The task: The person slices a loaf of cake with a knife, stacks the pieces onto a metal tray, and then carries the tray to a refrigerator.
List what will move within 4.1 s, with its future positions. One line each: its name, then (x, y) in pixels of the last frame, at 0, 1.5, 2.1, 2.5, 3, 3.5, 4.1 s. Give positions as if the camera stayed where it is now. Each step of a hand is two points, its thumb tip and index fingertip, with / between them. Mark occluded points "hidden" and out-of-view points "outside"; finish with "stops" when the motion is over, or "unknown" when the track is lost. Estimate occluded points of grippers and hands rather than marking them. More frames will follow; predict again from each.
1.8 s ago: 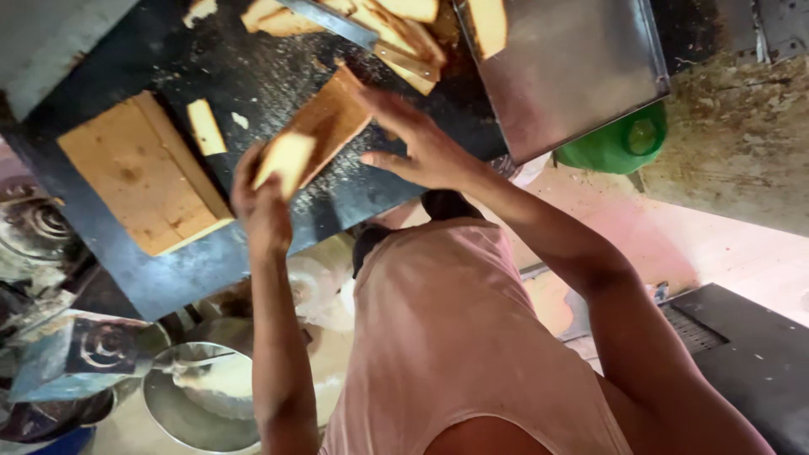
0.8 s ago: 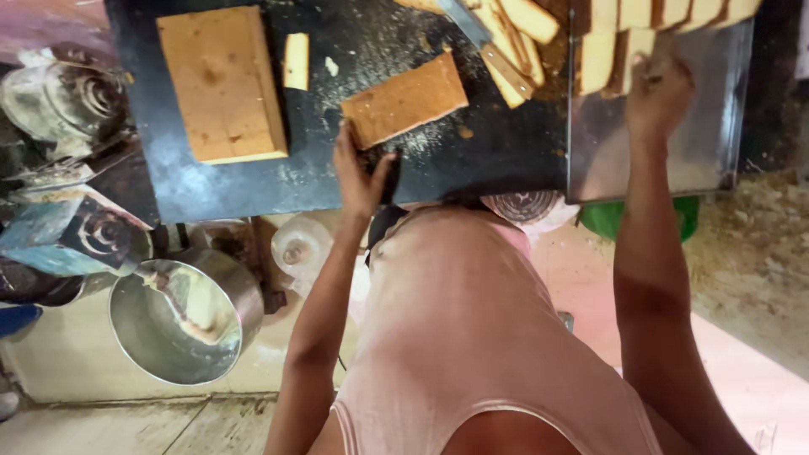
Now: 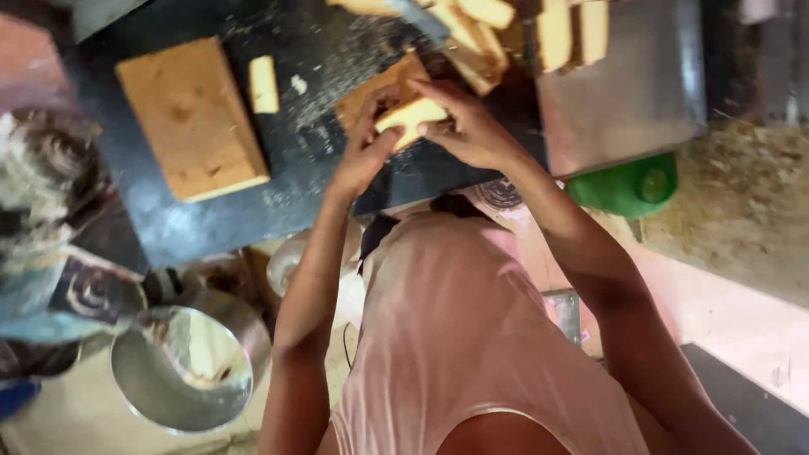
yellow cake slice: (411, 120) (614, 35) stops
yellow cake slice: hidden (513, 49) (636, 34) (649, 33) stops
yellow cake slice: hidden hidden hidden hidden (458, 79) (680, 36) (660, 4)
left hand: (399, 131)/(389, 86) (313, 142)/(276, 121) (319, 144)/(279, 125) (333, 148)/(282, 126) (353, 148)/(300, 117) (346, 135)/(287, 120) (379, 129)/(298, 119)
right hand: (425, 127)/(420, 77) (533, 51)/(535, 24) (651, 13)/(649, 27) (421, 95)/(434, 58) (473, 82)/(480, 55) (699, 26)/(713, 26) outside

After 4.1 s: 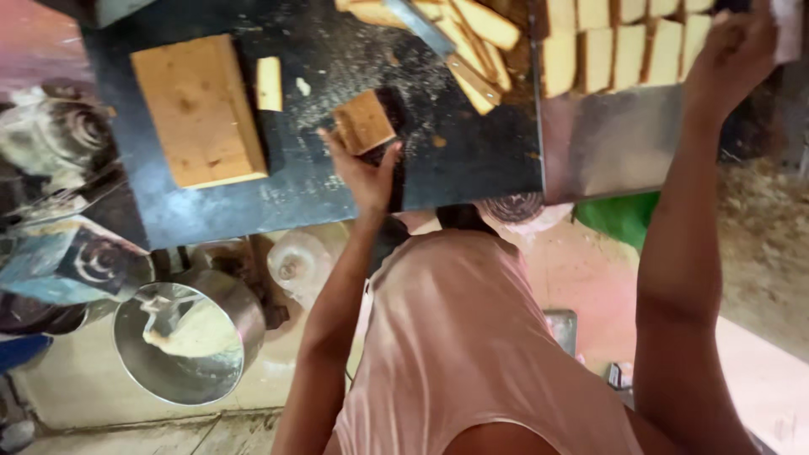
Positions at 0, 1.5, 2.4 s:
yellow cake slice: hidden (374, 138) (605, 143)
left hand: (394, 147)/(318, 132) (381, 151)/(331, 124) (567, 181)/(562, 138)
right hand: (697, 30)/(713, 14) (577, 147)/(596, 124) (605, 158)/(644, 130)

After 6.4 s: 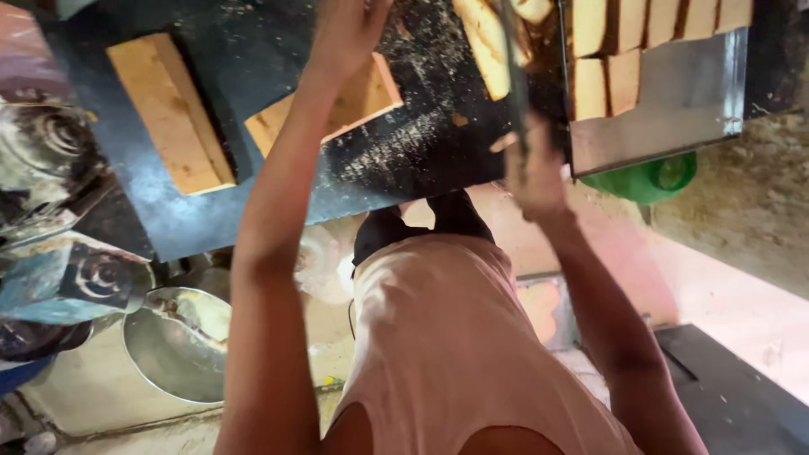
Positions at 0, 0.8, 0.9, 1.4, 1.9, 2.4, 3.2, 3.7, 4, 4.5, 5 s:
long knife with wooden handle: (514, 76) (427, 96) (423, 95) (428, 108) (422, 105) (431, 116) (420, 109) (423, 117) (412, 82) (401, 79) (397, 81)
left hand: (381, 6)/outside (397, 67)/(383, 46) (395, 65)/(380, 45) (391, 65)/(378, 42) (403, 66)/(373, 39) (393, 64)/(370, 40) (380, 61)/(367, 45) (398, 66)/(366, 43) (385, 66)/(365, 52) (374, 66)/(364, 52) (375, 69)/(364, 55)
right hand: (510, 141)/(525, 105) (446, 180)/(441, 126) (447, 185)/(442, 131) (462, 197)/(454, 160) (452, 177)/(440, 144) (454, 191)/(453, 163) (451, 193)/(440, 163) (450, 188)/(440, 159) (441, 173)/(435, 133) (429, 164)/(419, 123) (429, 174)/(422, 137)

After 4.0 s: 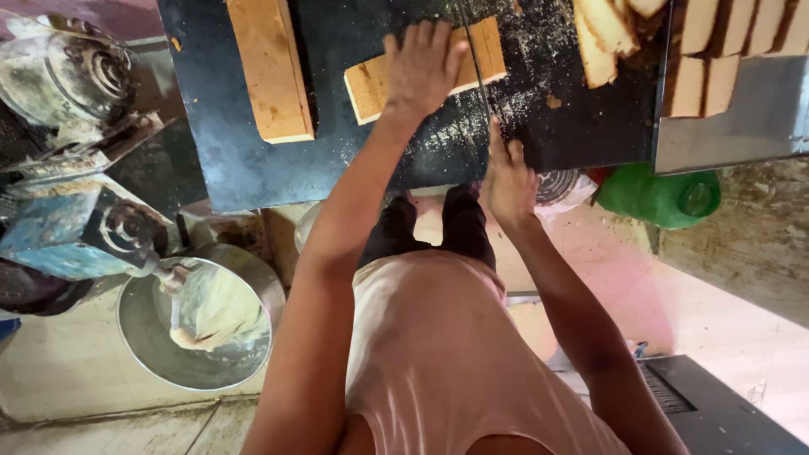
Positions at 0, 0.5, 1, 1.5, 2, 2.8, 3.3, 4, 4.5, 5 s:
long knife with wooden handle: (477, 70) (467, 63) (462, 64) (475, 82) (467, 61) (475, 121) (459, 60) (452, 56) (485, 71) (477, 56)
left hand: (462, 46)/(441, 28) (451, 44)/(440, 28) (451, 46)/(441, 31) (460, 49)/(442, 33) (450, 46)/(439, 33) (460, 52)/(438, 34) (446, 50)/(429, 31) (444, 58)/(430, 46) (409, 67)/(382, 39) (457, 44)/(445, 24)
right hand: (491, 164)/(496, 123) (482, 153)/(484, 109) (480, 162)/(482, 124) (491, 186)/(497, 145) (480, 154)/(487, 110) (496, 197)/(496, 163) (476, 156)/(480, 112) (477, 155)/(476, 119) (494, 165)/(500, 130) (492, 159)/(497, 116)

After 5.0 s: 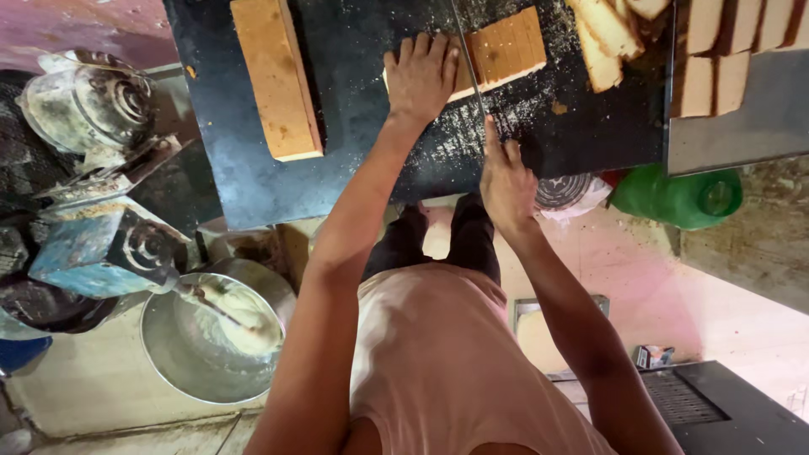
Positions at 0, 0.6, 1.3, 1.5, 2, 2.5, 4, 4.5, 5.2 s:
long knife with wooden handle: (470, 66) (478, 101) (478, 115) (476, 78) (462, 56) (458, 56) (463, 97) (447, 61) (456, 106)
left hand: (451, 55)/(439, 36) (454, 51)/(444, 42) (455, 50)/(440, 34) (450, 54)/(437, 39) (450, 54)/(438, 43) (455, 56)/(443, 43) (445, 56)/(437, 44) (438, 59)/(431, 50) (435, 61)/(430, 53)
right hand: (489, 165)/(492, 123) (496, 180)/(497, 143) (483, 199)/(497, 160) (493, 176)/(498, 141) (480, 155)/(484, 111) (477, 156)/(480, 117) (479, 179)/(479, 146) (466, 157)/(471, 114) (475, 193)/(475, 160)

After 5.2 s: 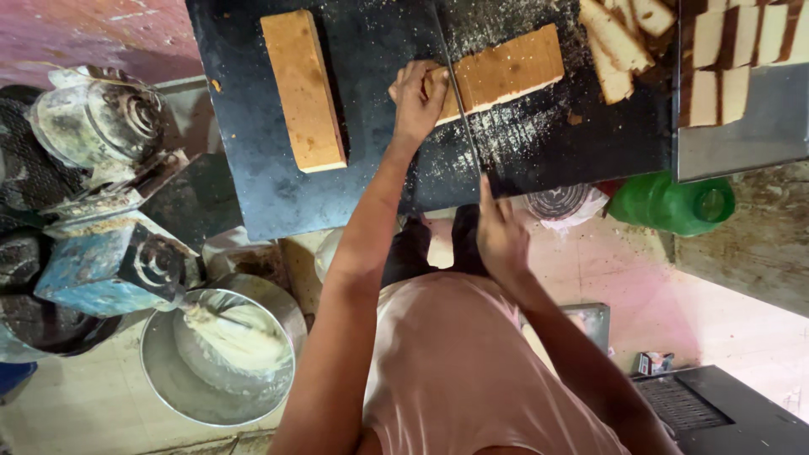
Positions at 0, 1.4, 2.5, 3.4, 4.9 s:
long knife with wooden handle: (465, 120) (459, 129) (437, 84) (426, 98) (595, 80)
left hand: (444, 76)/(439, 68) (437, 82)/(428, 68) (431, 88)/(422, 68) (409, 104)/(388, 79) (512, 166)/(503, 141)
right hand: (484, 204)/(485, 172) (481, 206)/(476, 172) (454, 179)/(458, 136) (461, 201)/(454, 162) (732, 114)/(728, 125)

